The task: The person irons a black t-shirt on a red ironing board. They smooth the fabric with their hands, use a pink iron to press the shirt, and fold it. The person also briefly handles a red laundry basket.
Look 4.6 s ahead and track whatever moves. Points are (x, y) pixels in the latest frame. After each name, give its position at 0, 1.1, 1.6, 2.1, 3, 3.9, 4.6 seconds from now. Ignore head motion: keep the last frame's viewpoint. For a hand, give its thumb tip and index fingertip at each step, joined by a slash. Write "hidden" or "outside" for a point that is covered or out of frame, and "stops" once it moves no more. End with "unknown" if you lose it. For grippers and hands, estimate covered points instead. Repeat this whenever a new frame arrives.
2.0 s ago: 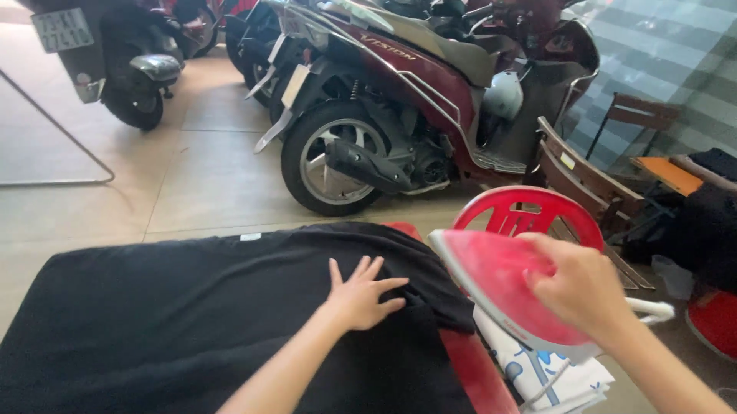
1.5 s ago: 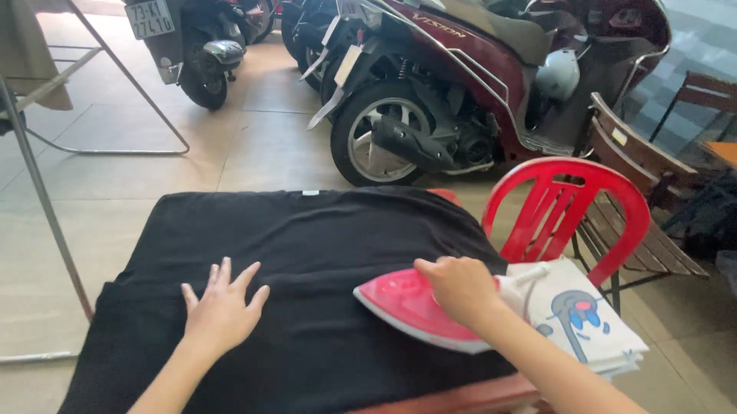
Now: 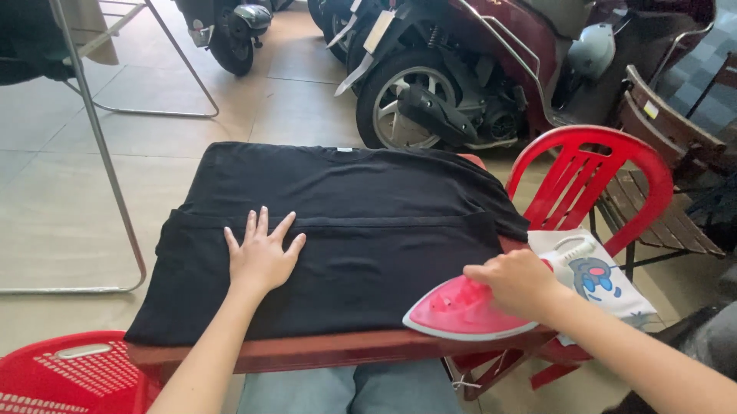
pink and white iron: (478, 307) (412, 250) (429, 297) (376, 236) (370, 282) (399, 322) (492, 242)
left hand: (301, 233)/(293, 215) (197, 244)/(181, 225) (195, 246)/(182, 228) stops
right hand: (500, 293)/(473, 278) (420, 222)/(409, 225) (440, 282)/(423, 280) (387, 212)/(362, 199) (381, 259)/(350, 254) (404, 294)/(391, 297) (497, 212)/(488, 215)

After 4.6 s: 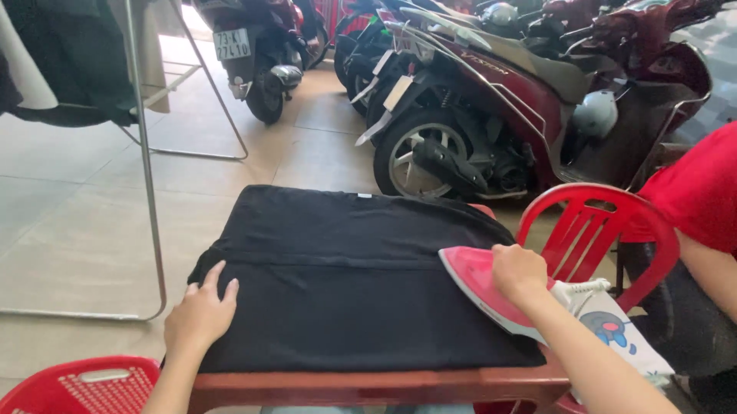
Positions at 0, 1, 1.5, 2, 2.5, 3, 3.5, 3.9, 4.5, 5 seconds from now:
pink and white iron: (503, 290) (484, 289) (481, 292) (484, 325) (486, 327) (479, 334) (471, 316) (471, 315) (473, 317) (485, 320)
left hand: (233, 280)/(221, 263) (399, 331)/(416, 303) (496, 392)/(502, 371) outside (440, 378)/(455, 362) (283, 313)/(268, 288) (280, 316)/(265, 288) (281, 316)/(266, 289) (283, 320)/(269, 293) (283, 320)/(268, 295)
right hand: (508, 261)/(499, 263) (489, 260)/(483, 267) (487, 274)/(472, 268) (499, 307)/(485, 305) (501, 307)/(486, 307) (494, 311)/(483, 314) (480, 292)/(473, 297) (479, 289)/(474, 299) (480, 292)/(476, 299) outside/(700, 240)

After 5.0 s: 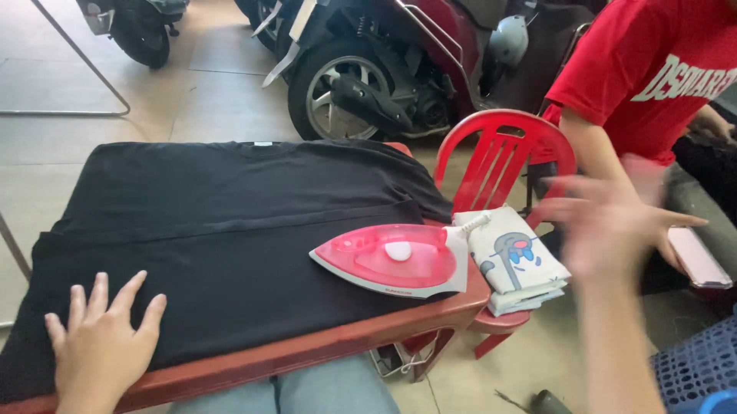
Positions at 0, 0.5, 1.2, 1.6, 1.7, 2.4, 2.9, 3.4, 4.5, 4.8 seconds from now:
pink and white iron: (394, 260) (385, 260) (358, 250) (340, 246) (343, 239) (338, 270) (348, 295) (256, 303) (218, 303) (206, 305)
left hand: (163, 301)/(141, 275) (158, 294)/(131, 267) (89, 273)/(72, 251) (89, 273)/(71, 250) (88, 272)/(71, 250) (87, 276)/(70, 256) (83, 280)/(67, 259) (78, 282)/(62, 261) (78, 286)/(65, 264) outside
right hand: (672, 192)/(587, 148) (357, 213)/(378, 205) (322, 231)/(360, 237) (298, 223)/(338, 228) (293, 210)/(329, 219) (286, 265)/(319, 258) (298, 268)/(337, 277) (195, 291)/(246, 288) (129, 290)/(207, 278) (109, 286)/(190, 278)

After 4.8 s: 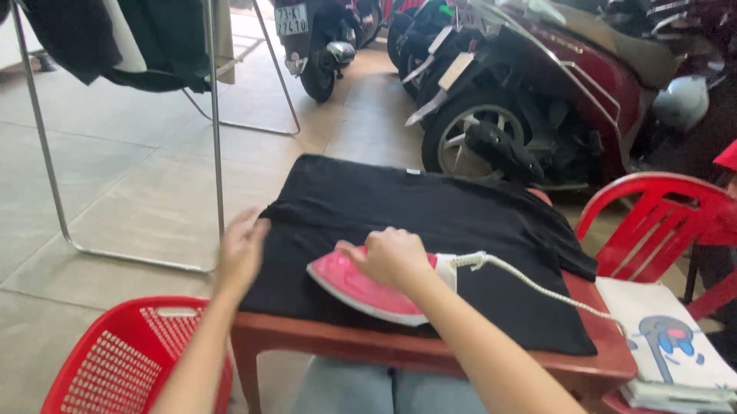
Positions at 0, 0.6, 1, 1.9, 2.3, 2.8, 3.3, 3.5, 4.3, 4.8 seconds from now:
pink and white iron: (380, 284) (354, 278) (345, 275) (311, 274) (327, 278) (347, 252) (338, 242) (337, 231) (324, 225) (341, 296)
left hand: (264, 217)/(260, 214) (237, 292)/(228, 308) (231, 297)/(223, 309) (221, 294)/(228, 301) (222, 295)/(229, 300) (223, 295)/(230, 297) (229, 299)/(229, 305) (228, 299)/(229, 304) (227, 302)/(229, 308) (227, 305)/(227, 305)
right hand: (336, 248)/(372, 260) (307, 276)/(353, 259) (297, 268)/(347, 258) (265, 280)/(312, 259) (296, 299)/(323, 264) (314, 262)/(349, 238) (304, 253)/(337, 226) (288, 222)/(334, 216) (280, 222)/(323, 211) (304, 317)/(337, 279)

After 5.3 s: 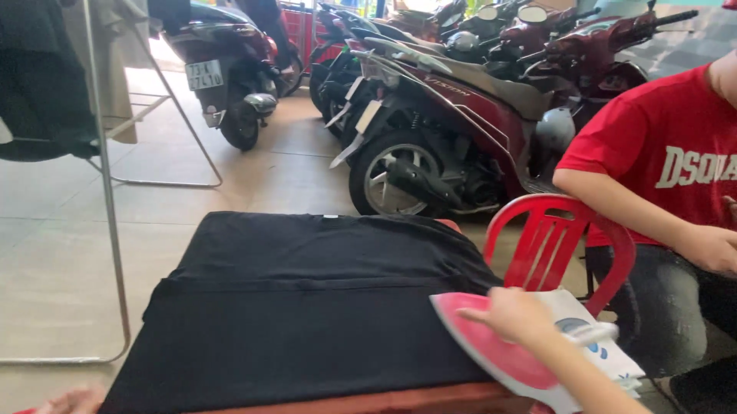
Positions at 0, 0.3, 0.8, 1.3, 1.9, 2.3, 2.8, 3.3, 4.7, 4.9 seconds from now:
pink and white iron: (512, 347) (563, 353) (537, 304) (535, 291) (505, 249) (471, 213) (450, 205) (457, 215) (463, 212) (463, 212)
black t-shirt: (317, 305) (317, 305) (323, 304) (307, 327) (299, 313) (308, 303) (304, 310) (306, 319) (292, 357) (319, 249)
right hand: (454, 310)/(492, 310) (521, 308)/(562, 332) (514, 267)/(556, 299) (521, 257)/(539, 296) (511, 232)/(513, 258) (474, 191)/(478, 221) (456, 185)/(459, 209) (464, 207)/(481, 212) (387, 328)/(405, 291) (403, 305)/(405, 288)

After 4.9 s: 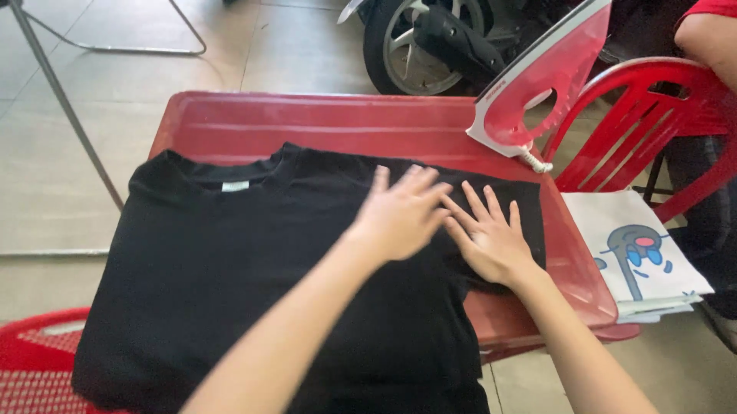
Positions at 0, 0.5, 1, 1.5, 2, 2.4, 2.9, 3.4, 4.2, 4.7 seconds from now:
pink and white iron: (538, 87) (538, 87) (538, 87) (532, 74) (485, 202) (462, 205) (454, 202) (454, 198) (483, 209) (486, 226)
left hand: (442, 213)/(445, 187) (447, 199)/(433, 160) (451, 192)/(422, 150) (413, 151)/(420, 130) (396, 155)/(407, 161) (395, 151)/(405, 152) (395, 153)/(404, 154) (400, 153)/(399, 150) stops
right hand: (444, 221)/(445, 197) (456, 234)/(474, 195) (538, 127)/(551, 130) (534, 76)/(544, 74) (460, 155)/(454, 129) (443, 155)/(437, 144) (436, 151)/(430, 143) (437, 148)/(431, 140) (483, 168)/(463, 149) (467, 179)/(459, 162)

